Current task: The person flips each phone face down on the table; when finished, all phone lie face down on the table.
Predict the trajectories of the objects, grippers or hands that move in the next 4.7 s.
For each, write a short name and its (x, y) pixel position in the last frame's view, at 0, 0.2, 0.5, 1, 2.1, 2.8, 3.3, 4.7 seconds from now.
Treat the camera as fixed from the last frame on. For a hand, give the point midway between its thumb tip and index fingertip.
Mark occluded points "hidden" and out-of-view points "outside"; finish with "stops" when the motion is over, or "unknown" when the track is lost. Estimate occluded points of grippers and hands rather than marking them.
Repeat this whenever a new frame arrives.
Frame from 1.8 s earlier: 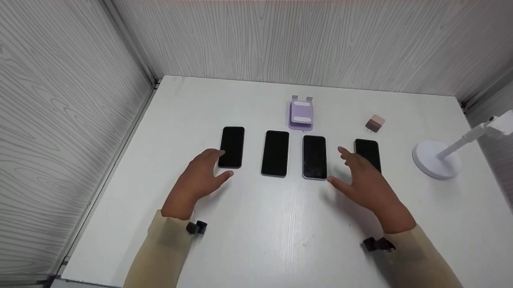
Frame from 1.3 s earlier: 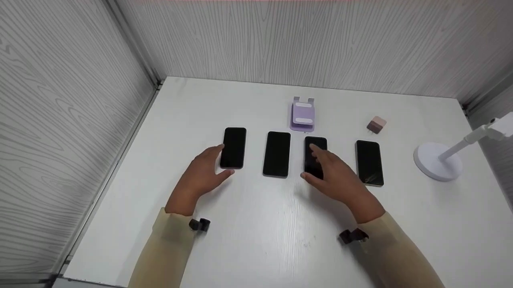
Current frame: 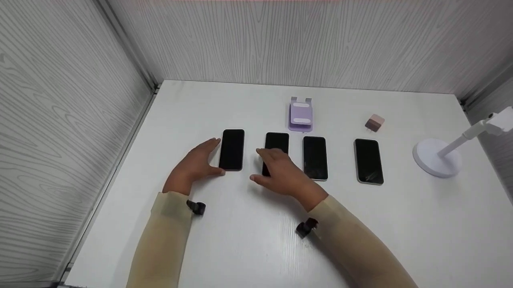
pink smartphone: (232, 150) (232, 150) (232, 150) (232, 150) (231, 151) (230, 147) (231, 149) (227, 159)
right hand: (251, 159) (248, 158) (245, 158) (239, 160) (231, 154) (226, 156) (226, 155) (225, 164)

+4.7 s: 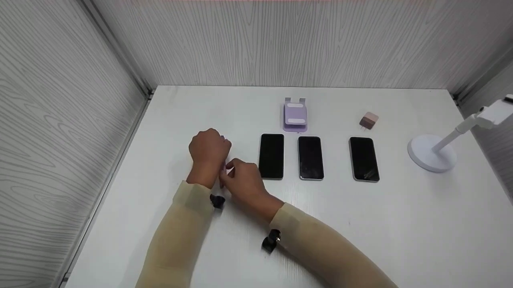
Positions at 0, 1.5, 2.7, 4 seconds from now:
pink smartphone: (223, 162) (204, 171) (199, 177) (197, 179)
left hand: (219, 141) (192, 150) (188, 153) (192, 160)
right hand: (221, 167) (213, 181) (206, 189) (204, 188)

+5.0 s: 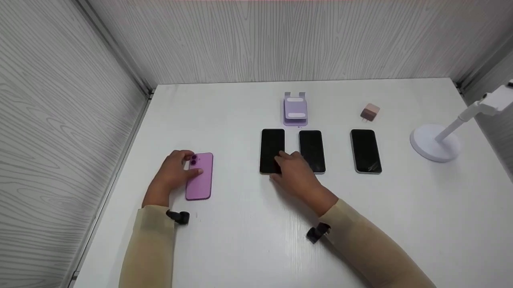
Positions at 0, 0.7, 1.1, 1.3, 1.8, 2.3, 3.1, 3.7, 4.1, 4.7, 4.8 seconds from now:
white smartphone: (273, 151) (273, 151) (273, 151) (273, 151) (273, 151) (272, 151) (269, 147) (268, 157) (265, 158) (258, 164) (258, 164)
left hand: (194, 158) (212, 149) (253, 156) (259, 157) (260, 158) (261, 157) (262, 153) (265, 135) (258, 138) (248, 142) (246, 142)
right hand: (270, 162) (275, 161) (275, 161) (275, 162) (277, 158) (278, 151) (273, 159) (271, 167) (265, 170) (256, 182) (259, 181)

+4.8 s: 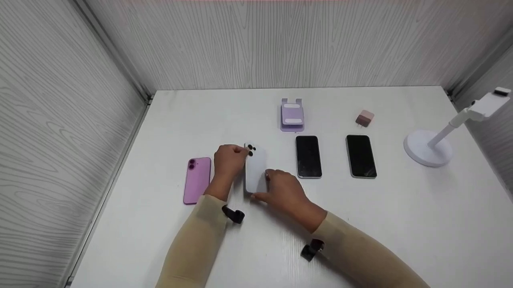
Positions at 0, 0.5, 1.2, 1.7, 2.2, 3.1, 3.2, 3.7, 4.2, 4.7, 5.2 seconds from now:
left hand: (244, 147) (244, 144) (244, 147) (245, 149) (243, 151) (243, 152) (243, 152) (243, 152) (243, 152) (262, 148) (294, 153)
right hand: (256, 185) (262, 180) (262, 185) (262, 186) (262, 190) (262, 191) (261, 191) (293, 158) (311, 160) (312, 165) (313, 164)

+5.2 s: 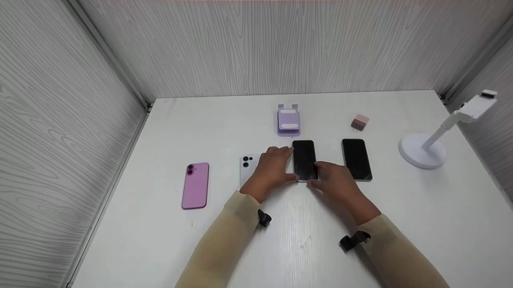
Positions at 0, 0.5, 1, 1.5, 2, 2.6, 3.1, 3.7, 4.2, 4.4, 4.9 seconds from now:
light blue smartphone: (305, 161) (305, 160) (304, 161) (303, 159) (305, 159) (309, 163) (308, 167) (305, 171) (305, 173) (307, 172) (314, 173)
left hand: (291, 158) (295, 164) (295, 165) (296, 166) (300, 168) (300, 162) (302, 141) (297, 147) stops
right hand: (310, 168) (309, 167) (311, 161) (308, 162) (308, 163) (312, 170) (311, 176) (305, 177) (303, 184) (309, 183) (320, 186)

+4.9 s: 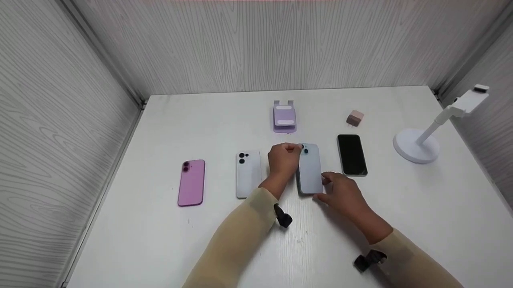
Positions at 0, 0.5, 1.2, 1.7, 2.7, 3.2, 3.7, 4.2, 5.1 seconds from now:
right hand: (316, 182) (316, 182) (315, 183) (315, 183) (314, 185) (339, 165) (357, 160) (356, 163) (353, 163)

